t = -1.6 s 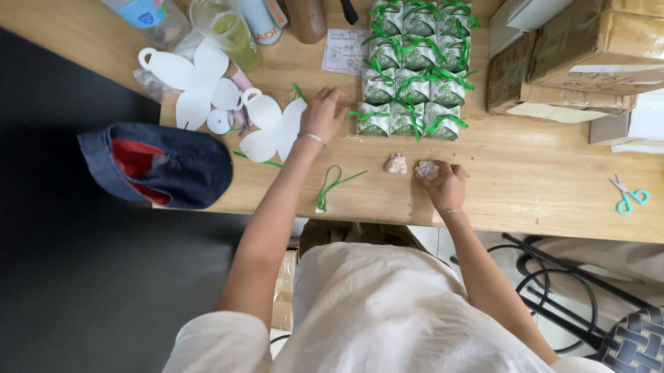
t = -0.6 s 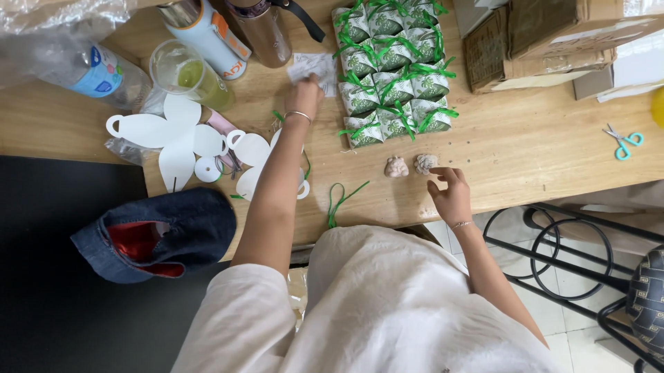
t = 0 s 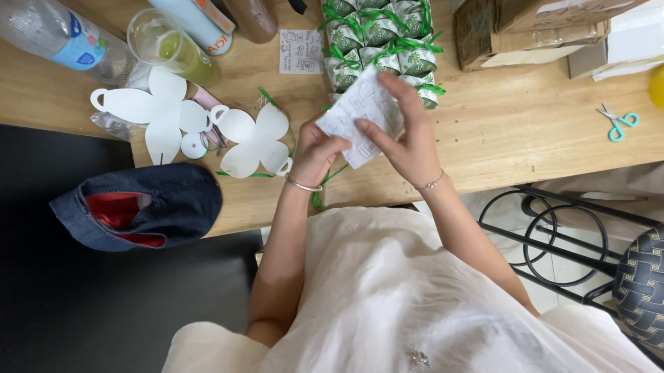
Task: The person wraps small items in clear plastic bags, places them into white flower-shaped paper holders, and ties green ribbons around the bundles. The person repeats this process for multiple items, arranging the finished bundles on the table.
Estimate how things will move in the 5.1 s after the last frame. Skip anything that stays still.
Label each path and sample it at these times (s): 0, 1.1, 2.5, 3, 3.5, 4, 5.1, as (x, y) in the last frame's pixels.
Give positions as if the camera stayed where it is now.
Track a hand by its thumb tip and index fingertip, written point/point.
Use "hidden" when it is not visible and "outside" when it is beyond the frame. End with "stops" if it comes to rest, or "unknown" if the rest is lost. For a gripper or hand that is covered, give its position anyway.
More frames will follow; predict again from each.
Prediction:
clear plastic bag with printed slip: (361, 117) (375, 169) (363, 169) (345, 160) (359, 137) (365, 138) (353, 143)
left hand: (346, 140)/(348, 119) (376, 130)/(367, 132) (370, 197)/(367, 142) (358, 176)/(340, 125) (365, 160)/(358, 98) (363, 165)/(362, 97) (296, 128)/(308, 126)
right hand: (363, 123)/(381, 77) (395, 152)/(403, 140) (403, 162)/(396, 152) (387, 148)/(390, 123) (389, 136)/(393, 114) (388, 140)/(388, 116) (392, 144)/(392, 122)

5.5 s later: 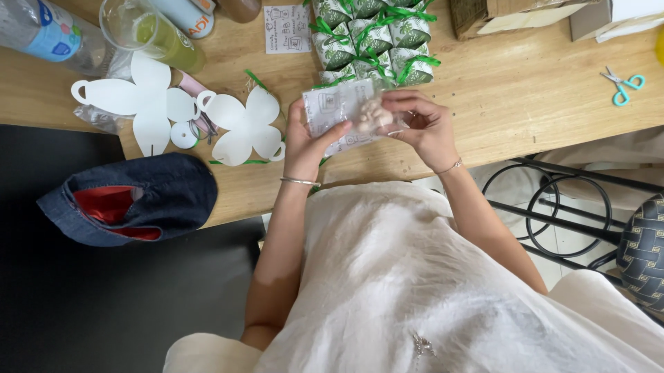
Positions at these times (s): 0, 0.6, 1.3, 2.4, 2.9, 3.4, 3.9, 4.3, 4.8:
clear plastic bag with printed slip: (348, 114) (367, 129) (385, 131) (380, 131) (348, 153) (293, 156) (256, 113) (270, 111) (281, 128)
small pale pink figurine: (373, 115) (352, 124) (386, 144) (384, 139) (334, 150) (288, 159) (260, 116) (272, 114) (278, 122)
white petal paper holder with green leaf print: (245, 125) (245, 125) (245, 125) (245, 125) (245, 125) (245, 125) (251, 117) (271, 112) (280, 128)
left hand: (346, 125)/(323, 97) (375, 135)/(360, 96) (361, 122)/(368, 100) (387, 156)/(381, 123) (340, 173)/(331, 148) (299, 163)/(302, 160) (238, 116)/(221, 121) (254, 135)/(231, 122) (267, 121)/(248, 116)
right hand: (386, 133)/(385, 106) (390, 140)/(369, 117) (407, 113)/(434, 65) (401, 99)/(399, 107) (356, 129)/(354, 119) (300, 148)/(290, 146) (250, 108)/(248, 100) (266, 108)/(267, 101) (284, 128)/(276, 113)

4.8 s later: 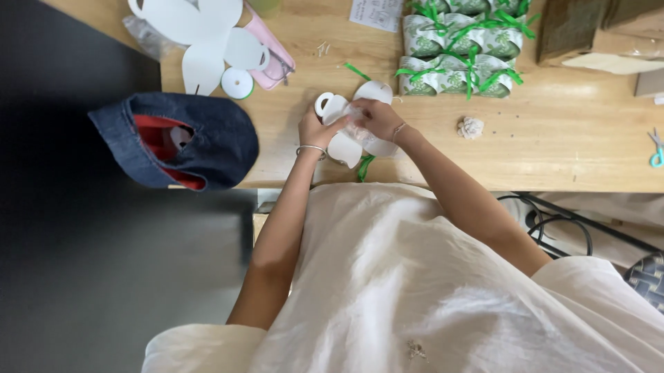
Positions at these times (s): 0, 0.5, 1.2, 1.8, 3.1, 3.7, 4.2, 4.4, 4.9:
clear plastic bag with printed slip: (355, 125) (366, 132) (364, 132) hidden hidden (417, 79) hidden hidden hidden
small pale pink figurine: (353, 118) (362, 131) hidden hidden hidden hidden hidden hidden hidden
white petal paper holder with green leaf print: (356, 126) (366, 127) (368, 124) (368, 126) (363, 125) (433, 88) (486, 62) (492, 64) (488, 80)
left hand: (348, 117)/(325, 103) (360, 122)/(343, 105) (362, 121)/(342, 103) (357, 119)/(342, 98) (350, 129)/(336, 104) (364, 68)/(383, 44) (457, 34)/(457, 14) (467, 33)/(458, 16) (465, 47)/(458, 43)
right hand: (356, 126)/(351, 107) (398, 155)/(399, 118) (395, 140)/(390, 139) (375, 131)/(360, 128) (372, 133)/(366, 126) (457, 87)/(446, 58) (486, 63)/(496, 45) (493, 61)/(500, 43) (489, 69)/(494, 53)

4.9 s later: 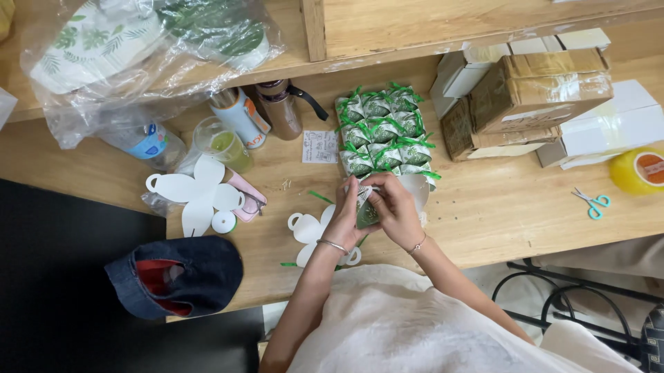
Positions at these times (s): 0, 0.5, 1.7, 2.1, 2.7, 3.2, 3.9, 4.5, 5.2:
white petal paper holder with green leaf print: (370, 203) (371, 204) (370, 191) (365, 190) (368, 196) (370, 197) (375, 204) stops
left hand: (352, 183)/(357, 177) (352, 182)/(357, 184) (367, 191)/(340, 164) (373, 194)/(343, 163) (379, 200)/(349, 169) (380, 205)/(353, 170) (369, 193)/(359, 168) (375, 191)/(358, 166) (361, 183)/(350, 163)
right hand: (370, 195)/(367, 185) (367, 195)/(366, 189) (436, 181)/(437, 170) (388, 200)/(391, 171) (379, 199)/(378, 192) (381, 201)/(383, 193) (387, 200)/(387, 187) (384, 192)/(387, 190) (373, 205)/(374, 199)

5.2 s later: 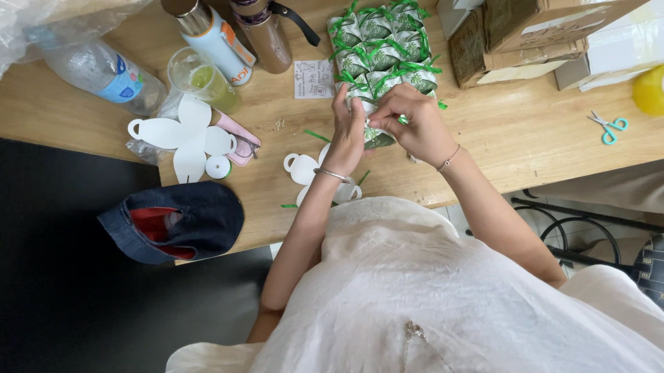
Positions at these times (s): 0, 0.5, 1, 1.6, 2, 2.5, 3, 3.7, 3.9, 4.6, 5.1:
white petal paper holder with green leaf print: (375, 124) (373, 113) (375, 109) (382, 113) (371, 130) (385, 158) (382, 153) (383, 151) (383, 151) (387, 154) (385, 157)
green ribbon: (316, 136) (316, 136) (316, 136) (316, 136) (316, 136) (313, 130) (324, 133) (394, 111) (427, 130) (395, 151) (394, 182)
left hand: (357, 102)/(344, 82) (375, 102)/(346, 82) (376, 113)/(369, 109) (380, 110)/(365, 98) (372, 132)/(359, 112) (303, 129)/(300, 120) (311, 127)/(311, 121) (381, 112)/(376, 107) (392, 134)/(390, 127) (387, 156)/(385, 155) (384, 159)/(382, 145)
right hand: (372, 126)/(374, 119) (387, 114)/(387, 111) (388, 116)/(389, 112) (396, 112)/(399, 111) (382, 130)/(380, 126) (395, 161)/(388, 152) (388, 156)/(385, 148) (392, 124)/(391, 114) (428, 145)/(425, 145) (390, 158)/(395, 158) (393, 157)/(392, 158)

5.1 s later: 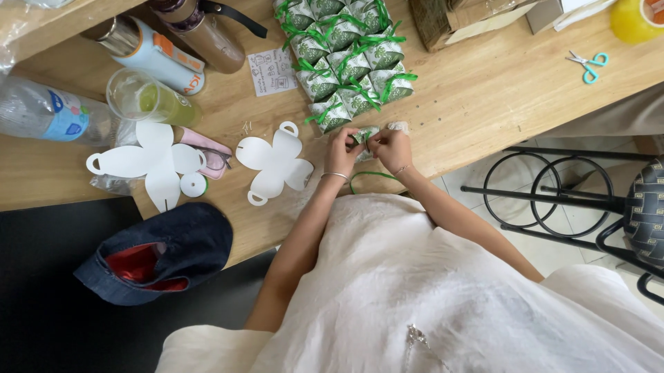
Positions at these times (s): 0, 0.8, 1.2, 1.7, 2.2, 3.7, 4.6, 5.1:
green ribbon: (371, 172) (381, 171) (381, 168) (355, 131) (364, 120) (372, 107) (368, 114) (368, 120)
left hand: (363, 145)/(359, 132) (363, 146)/(363, 142) (363, 140)/(356, 136) (306, 119)/(308, 122) (346, 118)/(349, 96) (367, 108)/(365, 103) (364, 116)/(360, 114) (362, 114)/(361, 112)
right hand: (372, 141)/(371, 142) (371, 141)/(369, 145) (373, 136)/(374, 137) (403, 130)/(397, 130) (385, 115)/(372, 108) (374, 105)/(367, 112) (371, 121)/(373, 108) (371, 132)/(367, 121)

